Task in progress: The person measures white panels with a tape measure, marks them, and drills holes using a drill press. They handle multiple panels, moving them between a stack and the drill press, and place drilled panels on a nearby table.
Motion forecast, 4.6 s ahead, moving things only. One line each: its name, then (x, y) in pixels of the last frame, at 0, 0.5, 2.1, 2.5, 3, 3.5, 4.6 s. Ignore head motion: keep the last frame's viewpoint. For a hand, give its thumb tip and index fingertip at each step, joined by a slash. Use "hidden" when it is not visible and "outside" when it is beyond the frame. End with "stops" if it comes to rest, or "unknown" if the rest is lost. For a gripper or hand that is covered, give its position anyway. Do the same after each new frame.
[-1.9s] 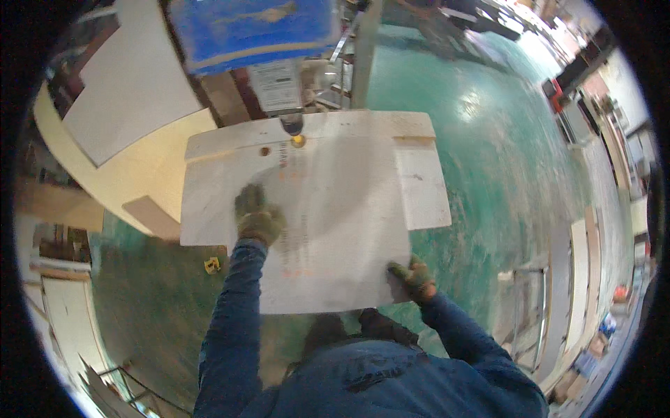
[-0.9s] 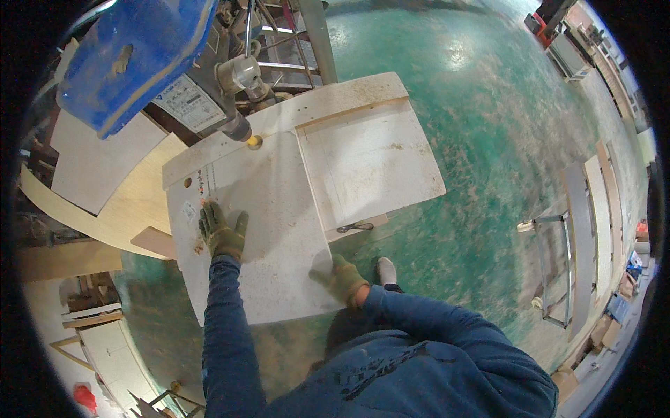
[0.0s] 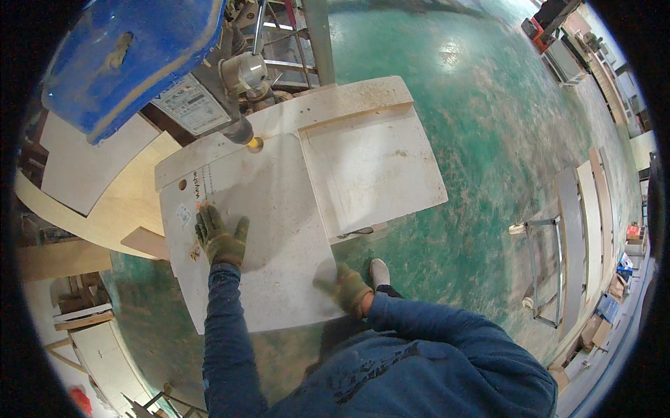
white panel with drilled holes: (256, 234) (247, 233) (254, 231) (253, 228) (253, 228) (251, 228) (331, 280)
metal drill press feed handle: (259, 27) (259, 27) (261, 77) (282, 81) (296, 85) (282, 70) hidden
left hand: (243, 220)/(206, 204) (234, 222)/(200, 205) (258, 210)/(215, 196) (258, 211)/(215, 197) (257, 211)/(217, 197) (256, 208)/(217, 194) (279, 244)/(259, 229)
right hand: (314, 285)/(323, 266) (303, 285)/(314, 267) (303, 89)/(314, 89) (308, 96)/(312, 100) (308, 101)/(314, 96) (317, 69)/(319, 57) (382, 315)/(395, 302)

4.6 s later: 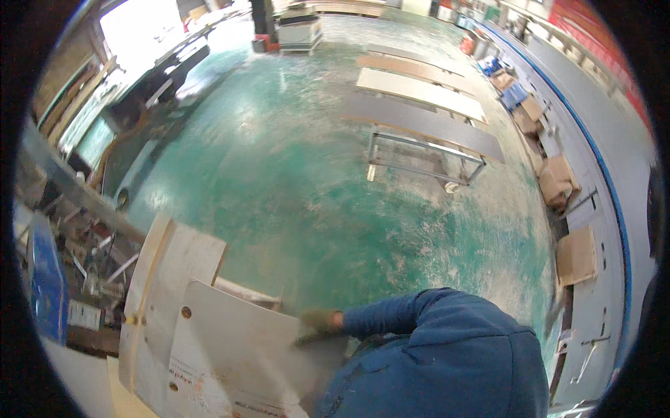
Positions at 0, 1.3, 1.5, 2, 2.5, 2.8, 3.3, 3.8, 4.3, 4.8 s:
white panel with drilled holes: (251, 361) (399, 136) (401, 123) (396, 96) (390, 77) (385, 59) (397, 68) (386, 101) (395, 104) hidden
left hand: (205, 370)/(195, 373) (327, 135)/(318, 154) (336, 115)/(326, 131) (353, 85)/(343, 82) (363, 81)/(367, 85) (364, 55)/(366, 61) (357, 77)/(346, 84) (355, 104)/(350, 111) (399, 121)/(398, 119) (442, 170)/(446, 169)
right hand: (298, 347)/(307, 330) (437, 168)/(432, 172) (436, 160)/(430, 164) (407, 128)/(403, 128) (391, 117)/(387, 121) (390, 90)/(404, 84) (400, 85)/(402, 87) (381, 128)/(387, 126) (379, 141)/(383, 144) (393, 224)/(395, 232)

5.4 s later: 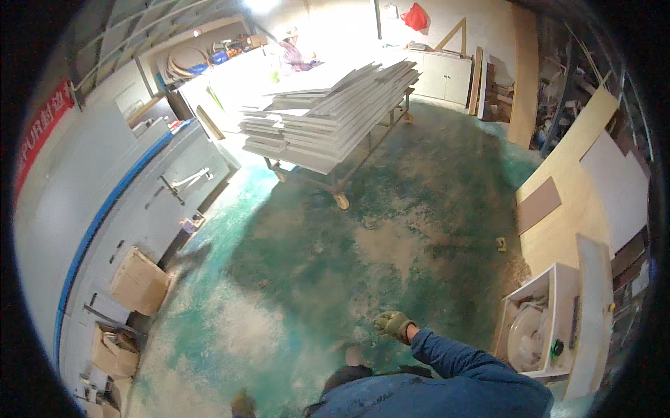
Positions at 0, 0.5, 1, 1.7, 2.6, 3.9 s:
white panel with printed logo: (314, 79) (314, 79) (314, 79) (315, 90) (313, 95) (324, 70)
left hand: (240, 387)/(242, 388) (245, 236)/(246, 236) (233, 162)/(233, 166) (269, 116)/(270, 105) (257, 117)/(261, 114) (277, 104)/(282, 99)
right hand: (374, 320)/(373, 321) (379, 241)/(379, 245) (351, 113)/(352, 115) (345, 98)/(351, 100) (349, 107)/(352, 104) (325, 100)/(335, 95)

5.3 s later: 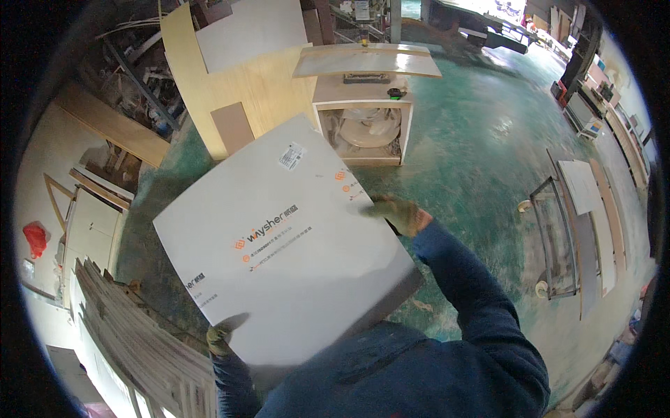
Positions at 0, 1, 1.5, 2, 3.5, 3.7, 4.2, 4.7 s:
white panel with printed logo: (288, 240) (309, 100) (315, 115) (315, 114) (308, 86) (311, 88) (312, 96) (314, 99)
black and green tape measure: (396, 93) (396, 93) (398, 99) (405, 106) (296, 94) (300, 96) (343, 92) (384, 94)
left hand: (221, 326)/(236, 311) (271, 133)/(283, 138) (281, 131)/(288, 136) (280, 135)/(286, 142) (289, 109)/(294, 113) (290, 113)/(294, 116) (290, 125)/(291, 125) (289, 133)/(290, 127)
right hand: (365, 215)/(355, 211) (369, 84)/(363, 85) (389, 109)/(396, 107) (404, 116)/(404, 112) (303, 111)/(289, 96) (305, 111)/(292, 104) (350, 104)/(343, 104) (396, 113)/(392, 119)

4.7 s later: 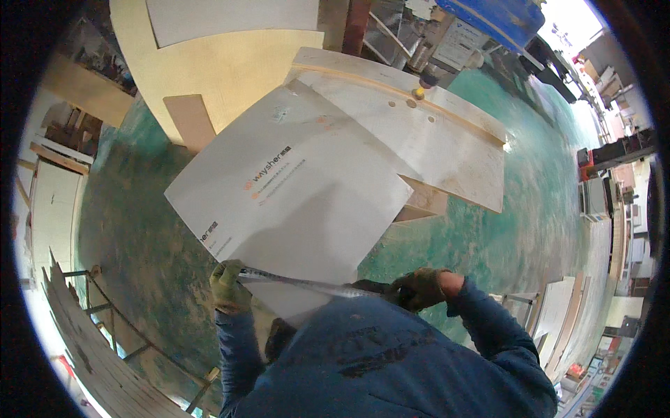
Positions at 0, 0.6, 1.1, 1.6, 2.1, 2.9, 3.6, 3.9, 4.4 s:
black and green tape measure: (401, 296) (412, 269) (361, 192) (277, 223) (237, 258) (420, 315) (381, 232) (393, 231) (399, 230)
left hand: (239, 276)/(240, 266) (240, 263)/(237, 251) (239, 258)/(240, 249) (239, 260)/(243, 252) (233, 260)/(242, 254) (231, 256)/(236, 251) (234, 260)/(236, 252) (230, 259)/(235, 250) (223, 256)/(233, 248)
right hand: (402, 310)/(394, 298) (410, 286)/(402, 273) (360, 203)/(360, 190) (282, 232)/(273, 206) (245, 257)/(236, 240) (424, 326)/(411, 316) (382, 246)/(383, 238) (398, 244)/(393, 232) (403, 244)/(396, 231)

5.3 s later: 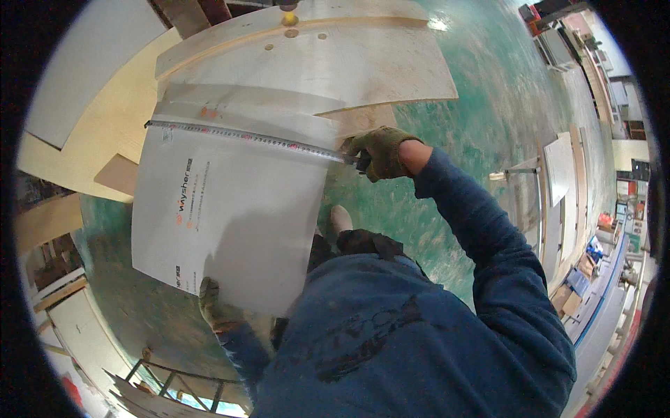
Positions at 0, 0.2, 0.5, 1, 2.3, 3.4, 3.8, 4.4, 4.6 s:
left hand: (212, 288)/(207, 275) (208, 288)/(205, 276) (209, 286)/(208, 274) (210, 283)/(210, 263) (205, 285)/(209, 269) (209, 279)/(212, 259) stops

